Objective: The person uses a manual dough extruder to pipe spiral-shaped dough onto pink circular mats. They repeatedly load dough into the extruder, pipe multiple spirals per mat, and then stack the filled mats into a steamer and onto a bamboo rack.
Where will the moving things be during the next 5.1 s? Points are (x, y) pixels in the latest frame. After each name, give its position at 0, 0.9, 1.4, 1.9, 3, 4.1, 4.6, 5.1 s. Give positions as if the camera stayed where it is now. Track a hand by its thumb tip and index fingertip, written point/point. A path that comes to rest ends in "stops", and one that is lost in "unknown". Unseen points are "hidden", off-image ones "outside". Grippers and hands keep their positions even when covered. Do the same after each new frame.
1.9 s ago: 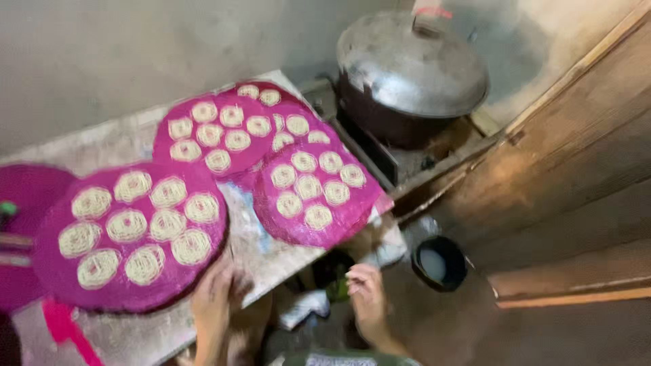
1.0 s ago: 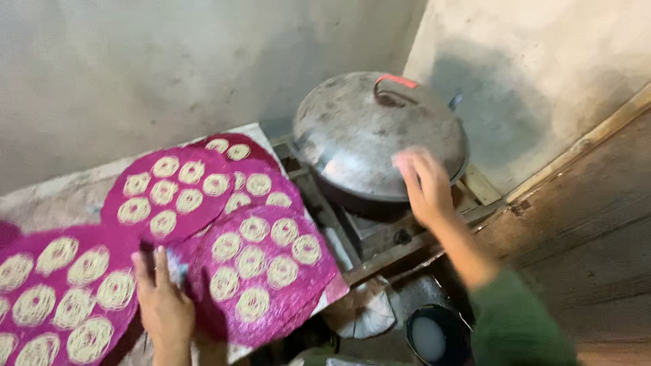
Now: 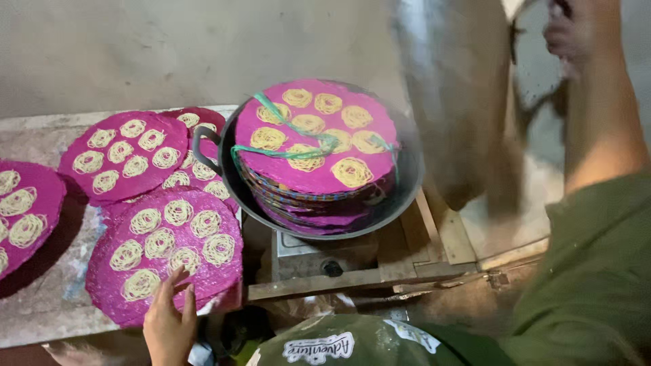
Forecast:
metal steamer lid: (458, 91) (444, 162) (437, 183) (441, 177) (433, 203) (433, 203) (433, 203) hidden
stack of steamer trays with green string handles: (315, 163) (315, 163) (315, 163) (315, 163) (306, 159) (302, 156) (56, 317) outside
pink mat with dough spirals: (315, 134) (315, 134) (315, 134) (315, 134) (315, 134) (305, 127) (51, 283) outside
left hand: (192, 285)/(180, 265) (257, 196)/(258, 175) (162, 121)/(172, 109) (40, 222)/(49, 200) (126, 38)/(136, 39) outside unknown
right hand: outside/(548, 9) (470, 131)/(459, 136) (478, 151)/(476, 163) (473, 151)/(467, 156) (404, 168)/(405, 158) (413, 87)/(405, 94) unknown

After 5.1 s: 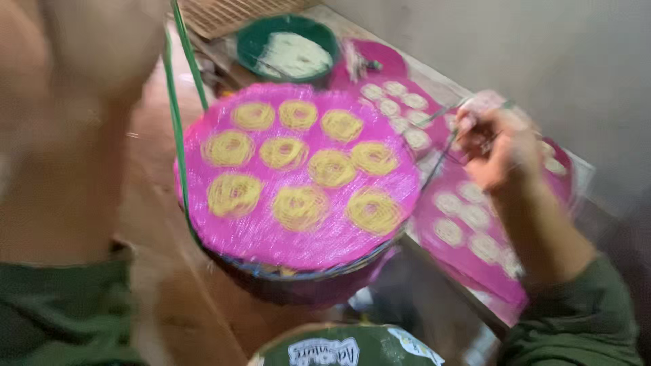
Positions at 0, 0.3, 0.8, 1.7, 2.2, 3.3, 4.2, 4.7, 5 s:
stack of steamer trays with green string handles: (297, 193) (193, 169) (146, 64) outside outside outside hidden hidden hidden
pink mat with dough spirals: (297, 173) (190, 152) (144, 56) outside outside outside outside stops
round woven bamboo tray: hidden hidden hidden hidden hidden hidden outside (190, 0) (254, 8)
left hand: (135, 9)/outside (44, 46)/(49, 19) outside outside outside outside outside outside outside
right hand: (482, 113)/(475, 112) (297, 95)/(293, 94) (226, 20)/(225, 19) outside (265, 16)/(271, 21) (225, 9)/(232, 6) outside (212, 32)/(223, 38) (229, 27)/(232, 31)

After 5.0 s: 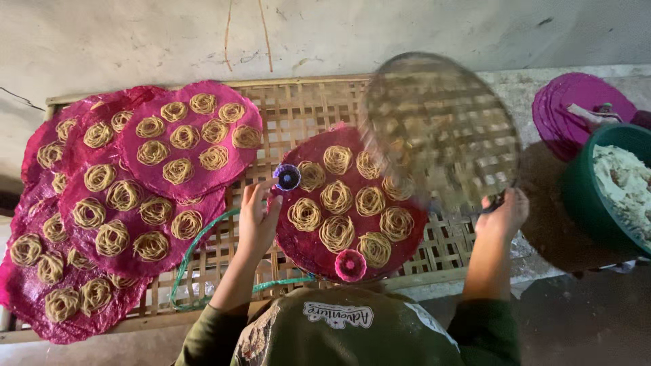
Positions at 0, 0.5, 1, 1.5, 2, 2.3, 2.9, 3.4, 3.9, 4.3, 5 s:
dark red mat with dough spirals: (348, 205) (348, 205) (348, 205) (348, 205) (348, 205) (348, 205) (348, 205) (348, 205) (325, 202) (217, 185) (130, 228)
round woven bamboo tray: (439, 132) (474, 136) stops
dark purple plastic spacer cup: (287, 177) (282, 173) (347, 269) hidden hidden hidden hidden hidden hidden hidden hidden
yellow-orange plastic spacer cup: hidden (397, 151) (378, 216) (472, 210) (495, 218) stops
left hand: (279, 202)/(274, 183) (292, 187)/(272, 157) (348, 288)/(345, 242) (345, 255)/(330, 221) (262, 214)/(242, 200) (253, 220)/(236, 207) (245, 212)/(227, 200) (249, 210)/(230, 195) (264, 197)/(252, 185) (135, 198)/(131, 188) (235, 240)/(234, 227)
right hand: (507, 186)/(512, 187) (430, 158)/(466, 140) (375, 229)/(369, 193) (454, 212)/(468, 205) (530, 236)/(587, 228) (488, 236)/(528, 219) (473, 251)/(496, 233) (453, 181)/(461, 160) (386, 166)/(396, 161) (288, 154)/(292, 144) (388, 200)/(398, 191)

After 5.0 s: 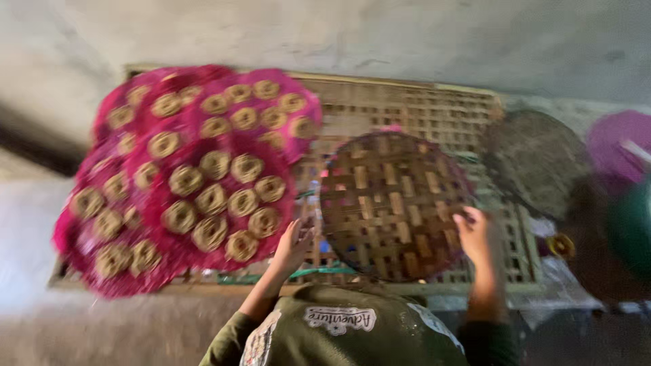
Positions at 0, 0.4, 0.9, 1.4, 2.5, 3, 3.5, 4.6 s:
purple-pink mat with dough spirals: hidden hidden (408, 209) (408, 209) (408, 209) (408, 209) (398, 203) (181, 205)
round woven bamboo tray: (394, 205) (401, 208) (522, 159) (533, 161) stops
purple plastic spacer cup: hidden hidden (455, 197) (451, 195) (547, 248) (579, 254) stops
left hand: (309, 230)/(307, 218) (322, 232)/(324, 217) (359, 194)/(353, 168) (341, 188)/(323, 155) (323, 265)/(316, 234) (323, 216)/(311, 193) (323, 192)/(312, 179) (99, 199)/(77, 197)
right hand: (456, 214)/(466, 207) (465, 224)/(476, 218) (569, 210)/(558, 207) (435, 202)/(456, 173) (515, 250)/(547, 229) (527, 230)/(550, 220) (442, 181)/(450, 177) (289, 154)/(285, 139)

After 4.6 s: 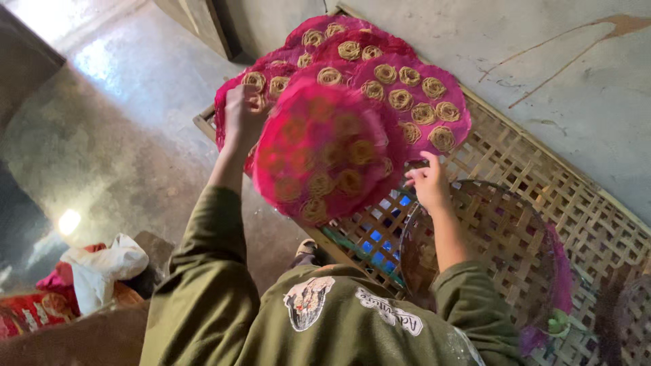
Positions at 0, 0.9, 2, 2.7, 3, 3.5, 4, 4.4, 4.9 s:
purple-pink mat with dough spirals: (323, 150) (301, 162) stops
round woven bamboo tray: (478, 259) (449, 272) outside stops
light green plastic spacer cup: (557, 324) (557, 324) (557, 324) (470, 333) (448, 325) outside outside stops
green plastic spacer cup: hidden hidden (441, 211) (414, 301) hidden hidden hidden hidden hidden
left hand: (271, 106)/(261, 95) (386, 233)/(393, 225) (445, 222)/(450, 191) (402, 316)/(436, 282) (417, 323)/(467, 280) (432, 263)/(452, 249) (440, 215)/(455, 213) (430, 212)/(440, 198) (411, 232)/(406, 209)
right hand: (417, 169)/(423, 155) (513, 346)/(540, 359) (570, 356)/outside (449, 330)/(495, 310) (425, 326)/(470, 303) outside outside (551, 330)/(571, 329) (556, 318)/(565, 323)

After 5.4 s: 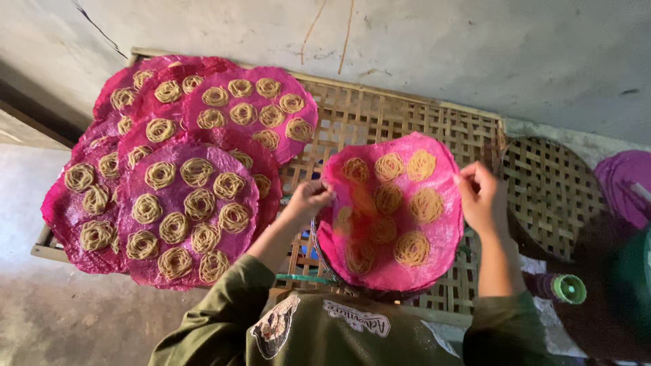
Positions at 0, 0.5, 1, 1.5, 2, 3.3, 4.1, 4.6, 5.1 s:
bright pink mat with dough spirals: (390, 211) (311, 114) (304, 129) stops
small purple-pink mat with dough spirals: hidden hidden hidden (375, 238) (375, 238) (375, 238) (373, 226) (312, 168) (277, 178)
round woven bamboo tray: hidden (379, 223) (382, 231) (452, 207) (553, 204) stops
orange plastic spacer cup: hidden hidden hidden (416, 188) (416, 188) (584, 307) (579, 291) stops
left hand: (332, 194)/(332, 195) (237, 103)/(230, 102) (316, 218)/(313, 201) (341, 182)/(346, 168) (321, 249)/(320, 216) (333, 240)/(323, 213) (327, 198)/(323, 194) (251, 138)/(254, 132) (294, 257)/(300, 244)
right hand: (454, 175)/(459, 180) (394, 105)/(406, 94) (449, 245)/(462, 242) (542, 257)/(536, 254) (434, 196)/(459, 185) (554, 298)/(611, 293) (429, 247)/(436, 246) (380, 195)/(382, 190) (420, 266)/(447, 266)

